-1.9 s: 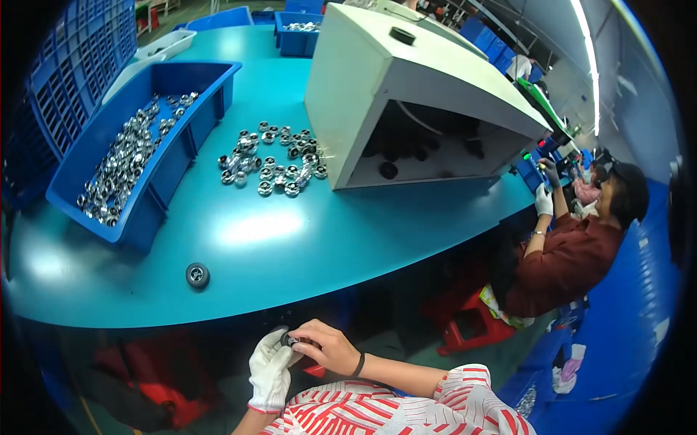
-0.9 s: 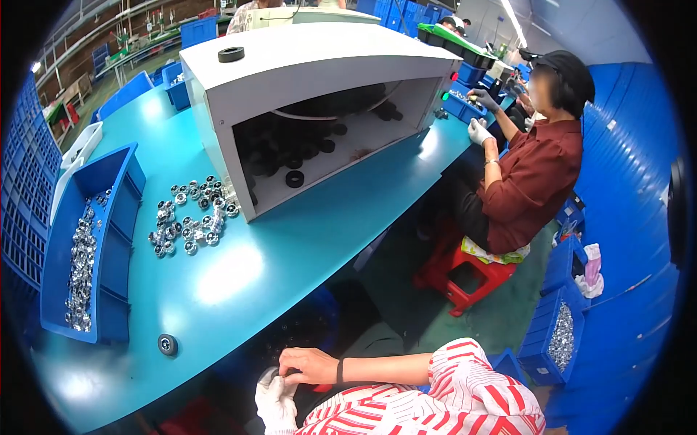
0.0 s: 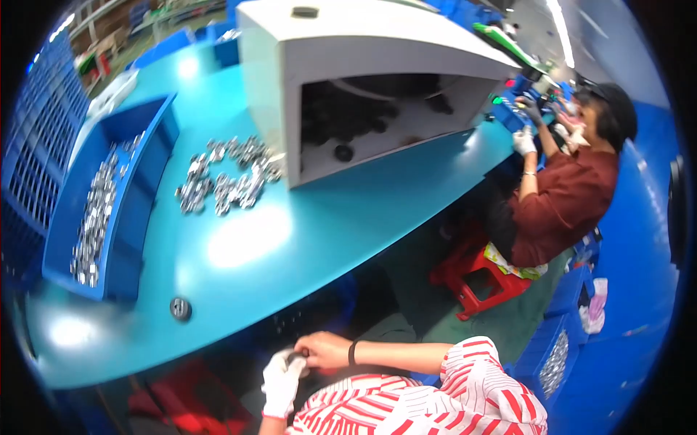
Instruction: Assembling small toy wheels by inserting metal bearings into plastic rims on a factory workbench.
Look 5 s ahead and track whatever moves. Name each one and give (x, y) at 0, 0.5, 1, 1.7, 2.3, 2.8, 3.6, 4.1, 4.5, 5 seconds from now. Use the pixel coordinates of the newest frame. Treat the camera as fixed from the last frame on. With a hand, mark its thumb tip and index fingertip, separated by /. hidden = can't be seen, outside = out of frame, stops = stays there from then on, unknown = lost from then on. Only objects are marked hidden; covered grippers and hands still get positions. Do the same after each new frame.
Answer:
black toy wheel with chrome hub: (295, 358) (296, 339) (299, 350) (297, 349) (297, 348) (299, 351) (301, 347) (296, 348) stops
left hand: (302, 359)/(298, 350) (297, 342)/(301, 338) (303, 348)/(301, 342) (301, 347)/(297, 335) (301, 349)/(291, 334) (305, 352)/(290, 334) (309, 353)/(294, 336) (302, 351)/(284, 332) stops
right hand: (305, 361)/(299, 352) (309, 345)/(304, 331) (313, 358)/(301, 340) (310, 358)/(300, 338) (315, 360)/(298, 337) (310, 362)/(300, 340) (311, 360)/(299, 339) (313, 356)/(297, 339) (315, 348)/(301, 334) (313, 351)/(301, 332)

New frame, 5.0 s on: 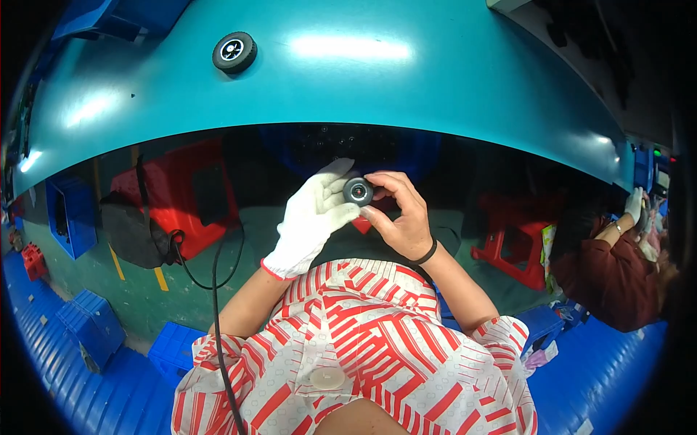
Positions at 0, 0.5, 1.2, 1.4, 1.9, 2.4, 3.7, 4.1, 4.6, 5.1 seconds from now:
black toy wheel with chrome hub: (358, 191) (354, 193) (333, 45) stops
black rubber toy tire: hidden hidden hidden hidden (461, 99) (336, 195) (353, 202) (351, 204) (353, 201) (359, 193)
chrome wheel hub: hidden hidden hidden hidden hidden hidden (362, 211) (359, 226) (366, 217) (375, 196)
left hand: (355, 210)/(345, 170) (347, 201)/(342, 178) (312, 165)/(319, 123) (312, 173)/(311, 129) (365, 185)/(364, 148) (334, 190)/(343, 165) (356, 199)/(359, 168) (353, 198)/(362, 182) (352, 197)/(363, 177) (354, 198)/(360, 185)
right hand: (366, 209)/(371, 179) (357, 211)/(361, 179) (314, 41)/(349, 38) (467, 24)/(470, 19) (468, 132)/(474, 117) outside (368, 227)/(369, 201) (363, 238)/(365, 215) (369, 231)/(372, 208) (379, 207)/(383, 185)

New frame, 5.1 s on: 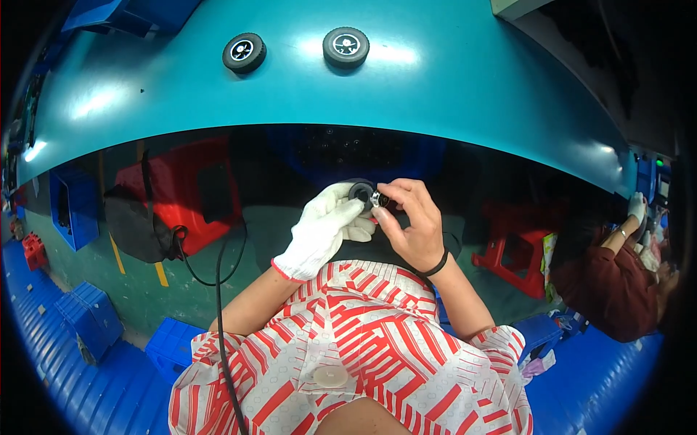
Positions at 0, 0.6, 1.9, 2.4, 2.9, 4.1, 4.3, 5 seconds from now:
chrome wheel hub: (378, 199) (368, 200) hidden hidden (362, 195) (363, 202) stops
left hand: (358, 201)/(364, 188) (350, 199)/(362, 189) (373, 208)/(363, 190) (369, 202)/(363, 190) (360, 187)/(363, 173) (366, 203)/(361, 181) stops
right hand: (382, 210)/(386, 188) (374, 212)/(379, 192) (366, 216)/(374, 195) (372, 210)/(369, 186) (379, 193)/(385, 170) (361, 218)/(368, 185) stops

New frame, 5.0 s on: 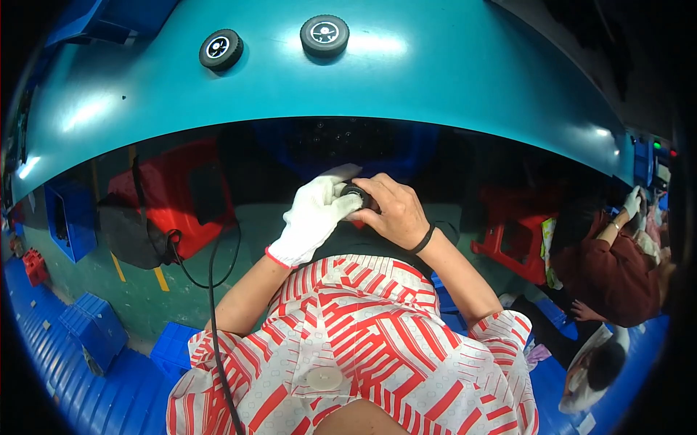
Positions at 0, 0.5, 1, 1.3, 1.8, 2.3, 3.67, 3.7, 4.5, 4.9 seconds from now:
black toy wheel with chrome hub: (323, 36) (323, 36) (323, 36) (323, 36) (323, 36) (323, 36) (323, 36) (323, 36) (323, 36) (304, 47)
black rubber toy tire: (355, 198) (352, 192) (353, 189) (352, 193) (357, 190) (344, 200) (357, 188) (360, 185) (378, 160) (343, 24)
chrome wheel hub: (354, 199) (352, 192) (353, 189) (351, 193) (357, 190) (345, 203) (364, 188) (364, 185) (385, 160) (343, 23)
left hand: (359, 197)/(353, 175) (355, 192)/(356, 176) (356, 188)/(355, 172) (355, 191)/(354, 176) (355, 192)/(351, 169) (355, 207)/(345, 169) (332, 180)/(336, 163) (326, 177)/(334, 162) (328, 180)/(329, 164) (354, 100)/(349, 32)
right hand: (353, 212)/(359, 181) (357, 208)/(361, 180) (361, 204)/(365, 178) (359, 209)/(363, 180) (356, 209)/(373, 177) (360, 217)/(359, 188) (363, 204)/(361, 168) (369, 201)/(362, 169) (386, 175)/(389, 135) (364, 56)/(363, 28)

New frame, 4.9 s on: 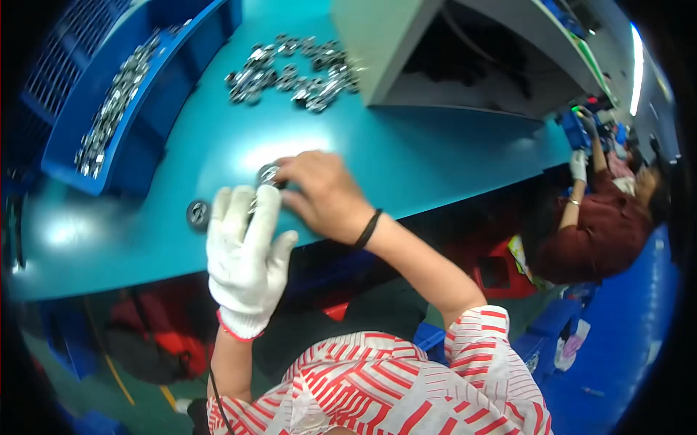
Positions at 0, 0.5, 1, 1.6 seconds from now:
black toy wheel with chrome hub: (252, 204) (229, 206) (206, 207) (206, 207)
black rubber toy tire: (272, 176) (234, 171) (211, 179) (211, 179)
chrome wheel hub: (272, 175) (235, 171) (211, 178) (211, 178)
black rubber toy tire: hidden hidden (356, 236) (318, 296)
black toy wheel with chrome hub: (199, 214) (184, 215) (170, 227) (170, 227)
left hand: (292, 234)/(273, 195) (247, 202)/(254, 167) (295, 282)/(272, 245) (331, 314)/(311, 272)
right hand: (293, 195)/(286, 176) (420, 71)/(422, 54) (368, 241)/(374, 228) (328, 297)/(327, 294)

